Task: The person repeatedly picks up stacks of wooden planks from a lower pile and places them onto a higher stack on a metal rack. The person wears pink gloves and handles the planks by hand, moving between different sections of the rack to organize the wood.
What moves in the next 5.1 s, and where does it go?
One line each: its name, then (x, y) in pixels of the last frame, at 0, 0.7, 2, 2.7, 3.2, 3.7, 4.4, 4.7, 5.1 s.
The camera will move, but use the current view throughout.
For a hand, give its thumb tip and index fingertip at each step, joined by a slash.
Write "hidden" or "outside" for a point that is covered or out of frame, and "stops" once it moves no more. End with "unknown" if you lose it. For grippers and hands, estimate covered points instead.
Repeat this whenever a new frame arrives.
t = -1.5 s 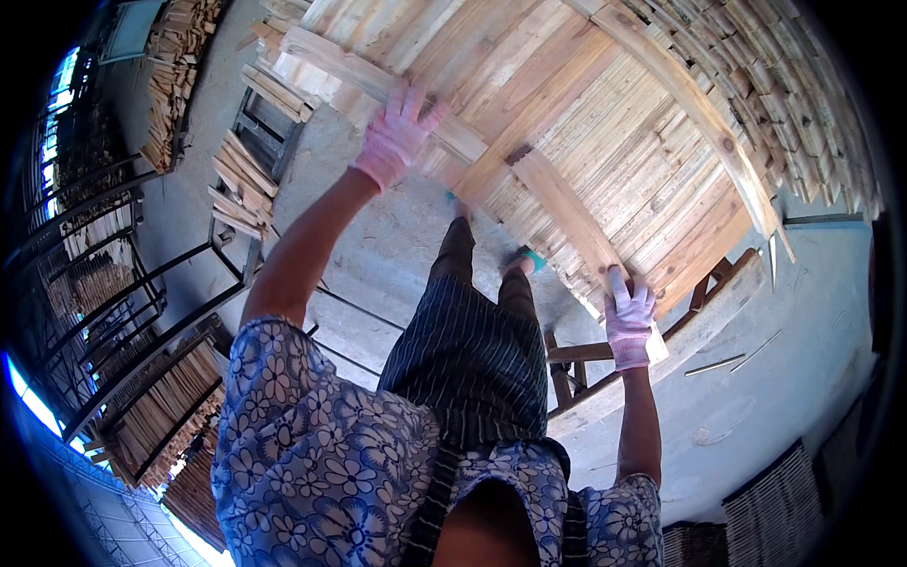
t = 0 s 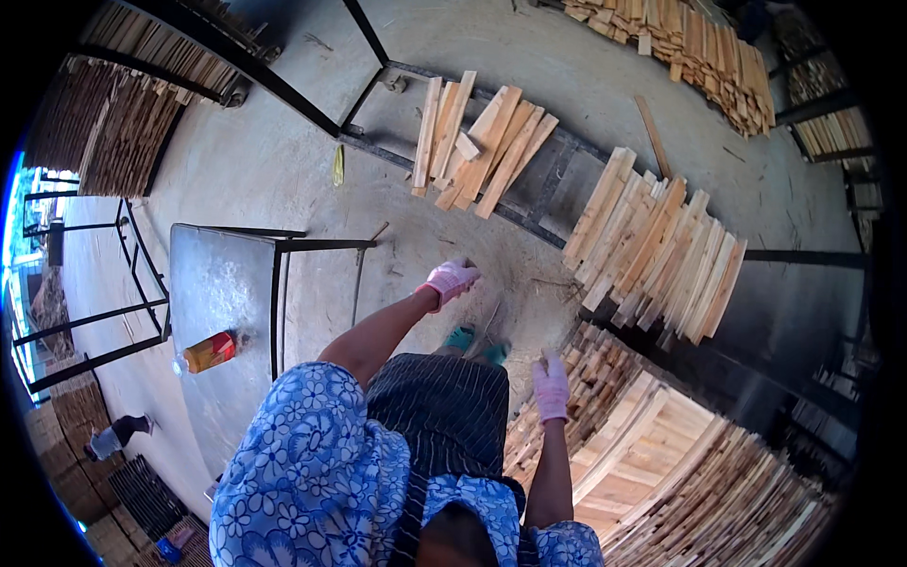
bundle of wooden planks: (479, 146) (479, 146) (491, 159) (498, 174) (525, 176) (640, 257) (630, 483) (602, 479) (607, 508)
left hand: (474, 278)/(471, 279) (422, 157)/(404, 163) (472, 138)/(451, 142) (484, 134)/(483, 151) (504, 166)/(489, 167) (618, 245)/(614, 223) (640, 485)/(641, 465) (611, 475)/(617, 453) (668, 413)/(696, 392)
right hand: (533, 365)/(543, 351) (503, 167)/(506, 169) (504, 190)/(520, 193) (514, 179)/(507, 186) (535, 191)/(533, 198) (629, 283)/(615, 269) (625, 499)/(618, 493) (591, 501)/(579, 498) (584, 524)/(573, 530)

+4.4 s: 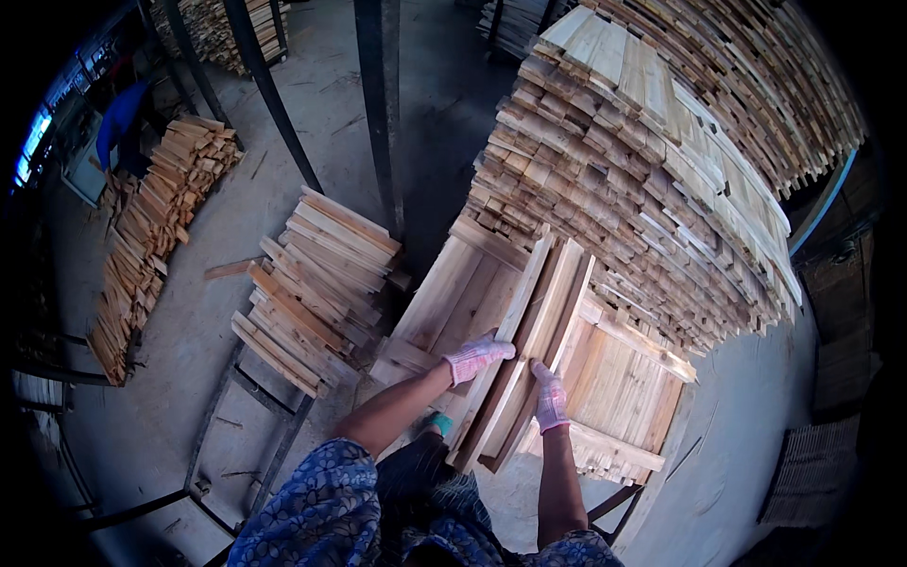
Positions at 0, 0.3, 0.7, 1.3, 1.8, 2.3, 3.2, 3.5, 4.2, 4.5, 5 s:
bundle of wooden planks: (524, 347) (532, 365) (558, 368) (554, 358) (552, 370) (562, 370) (492, 329) (457, 319) (454, 316) (461, 316) (474, 316)
left hand: (512, 354)/(501, 338) (511, 375)/(494, 360) (438, 314)/(419, 275) (430, 303)/(418, 287) (514, 362)/(506, 356) (493, 340)/(470, 317) (435, 292)/(419, 281) (433, 291)/(414, 278) (445, 275)/(422, 266) (455, 277)/(430, 267) (461, 278)/(439, 265)
right hand: (537, 361)/(540, 357) (555, 379)/(562, 380) (575, 397)/(592, 395) (447, 314)/(462, 318) (558, 371)/(585, 366) (554, 375)/(583, 364) (521, 327)/(542, 314) (510, 322)/(536, 308) (560, 369)/(595, 347) (497, 323)/(532, 316) (538, 336)/(552, 330)

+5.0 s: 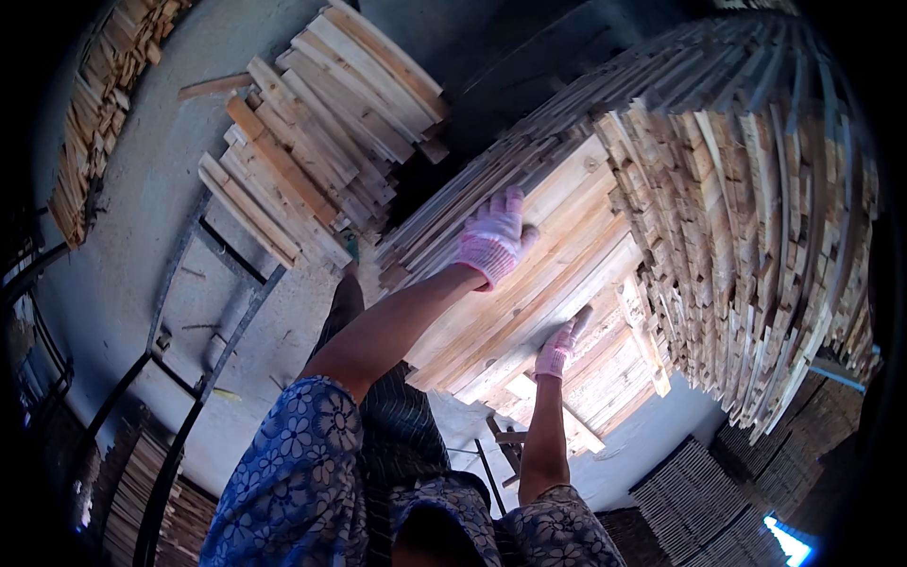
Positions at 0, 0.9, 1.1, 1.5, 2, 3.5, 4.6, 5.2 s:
bundle of wooden planks: (524, 276) hidden hidden hidden hidden hidden (493, 255) (493, 255)
bundle of wooden planks: (312, 128) (312, 128) (319, 138) (299, 149) (283, 151) (414, 503) (599, 386) (586, 387)
left hand: (534, 229)/(509, 188) (305, 194)/(294, 191) (354, 140)/(315, 140) (328, 159)/(291, 159) (300, 185)/(299, 187) (370, 498)/(377, 415) (573, 396)/(553, 366) (539, 372)/(529, 342)
right hand: (576, 317)/(590, 310) (415, 171)/(429, 179) (403, 165)/(408, 178) (384, 214)/(387, 215) (314, 166)/(324, 167) (399, 490)/(419, 447) (565, 397)/(588, 390) (552, 416)/(583, 412)

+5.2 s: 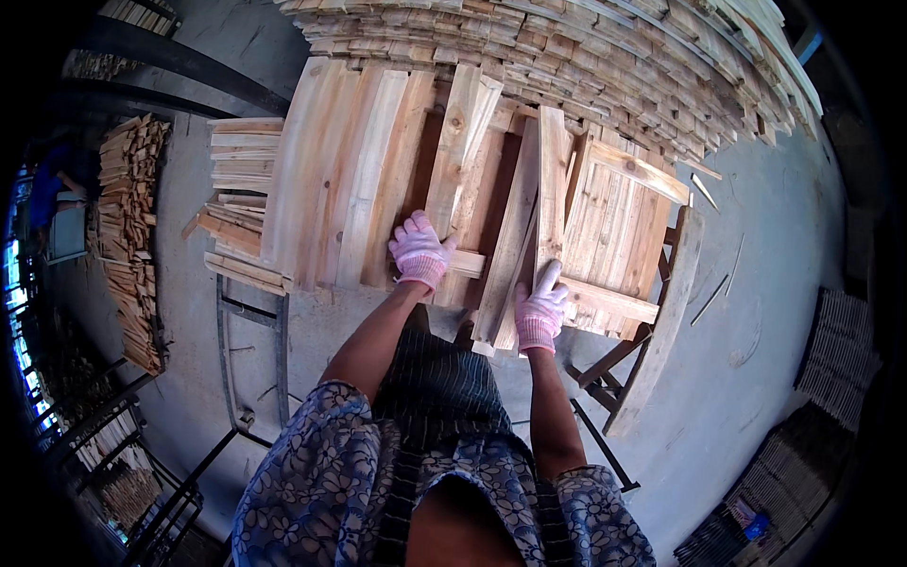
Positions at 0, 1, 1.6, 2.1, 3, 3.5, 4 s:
bundle of wooden planks: (503, 220) (498, 216) (451, 179) (395, 164) (438, 184) (422, 186) (446, 188)
left hand: (454, 242)/(415, 217) (444, 202)/(414, 165) (408, 212)/(394, 175) (354, 208)/(345, 181) (474, 224)/(468, 196) (370, 250)/(341, 224) (378, 249)/(352, 226)
right hand: (522, 287)/(562, 264) (552, 269)/(590, 242) (486, 204)/(506, 194) (434, 191)/(465, 172) (534, 264)/(558, 228) (449, 190)/(475, 161) (498, 190)/(505, 168)

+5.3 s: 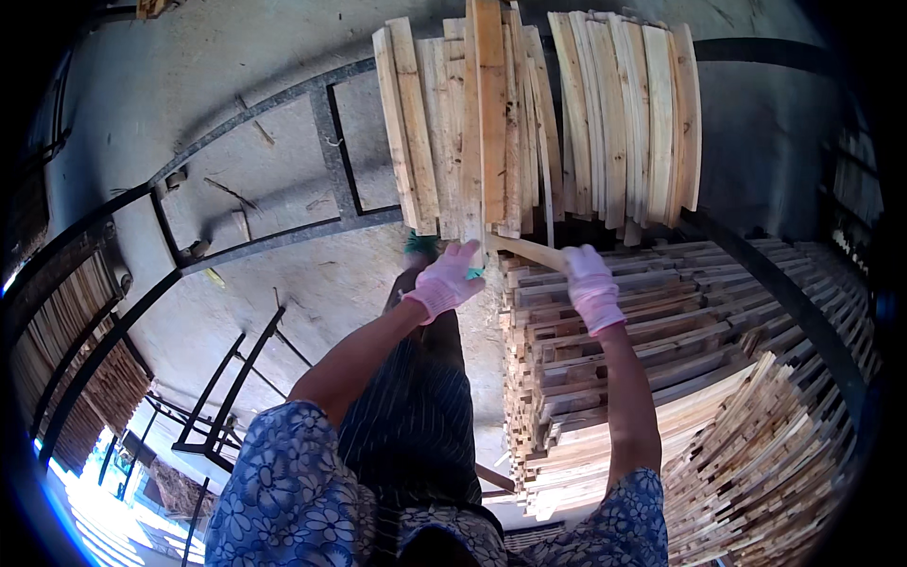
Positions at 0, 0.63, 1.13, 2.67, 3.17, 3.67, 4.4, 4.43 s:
bundle of wooden planks: (507, 128) (512, 132) (492, 155) (547, 269) (635, 497) (573, 519) (575, 503) (577, 506)
left hand: (482, 280)/(473, 250) (498, 140)/(472, 111) (499, 175)/(441, 153) (418, 315)/(417, 191) (587, 477)/(603, 438) (573, 519)/(572, 506) (559, 480)/(579, 449) (559, 478)/(580, 448)
right hand: (571, 268)/(565, 258) (553, 147)/(570, 140) (531, 159)/(524, 162) (569, 346)/(549, 276) (601, 531)/(626, 478) (559, 519)/(572, 509) (561, 506)/(575, 506) (561, 507)/(577, 507)

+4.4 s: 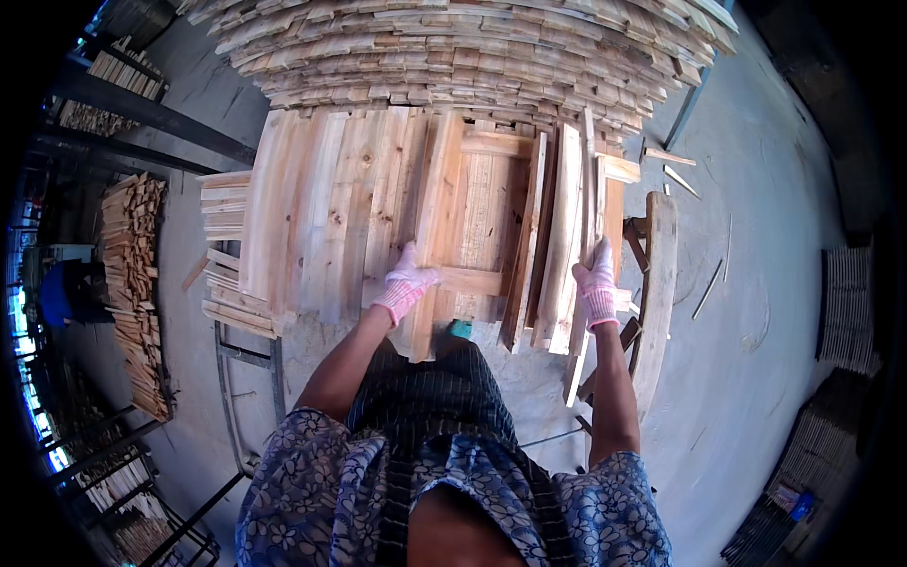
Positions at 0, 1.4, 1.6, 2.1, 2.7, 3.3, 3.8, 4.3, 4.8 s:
bundle of wooden planks: (556, 238) (544, 233) (537, 231) (557, 243) (552, 240) (557, 241) (554, 241) (534, 228) (516, 232)
left hand: (438, 273)/(412, 243) (357, 243)/(343, 211) (364, 241)/(349, 212) (358, 239)/(344, 214) (356, 241)/(342, 216) (359, 238)/(348, 213) stops
right hand: (572, 264)/(597, 234) (516, 237)/(529, 199) (463, 210)/(482, 186) (552, 228)/(586, 215) (527, 229)/(571, 210) (559, 246)/(579, 228) (539, 239)/(576, 222) (509, 231)/(537, 200) (483, 220)/(515, 200)

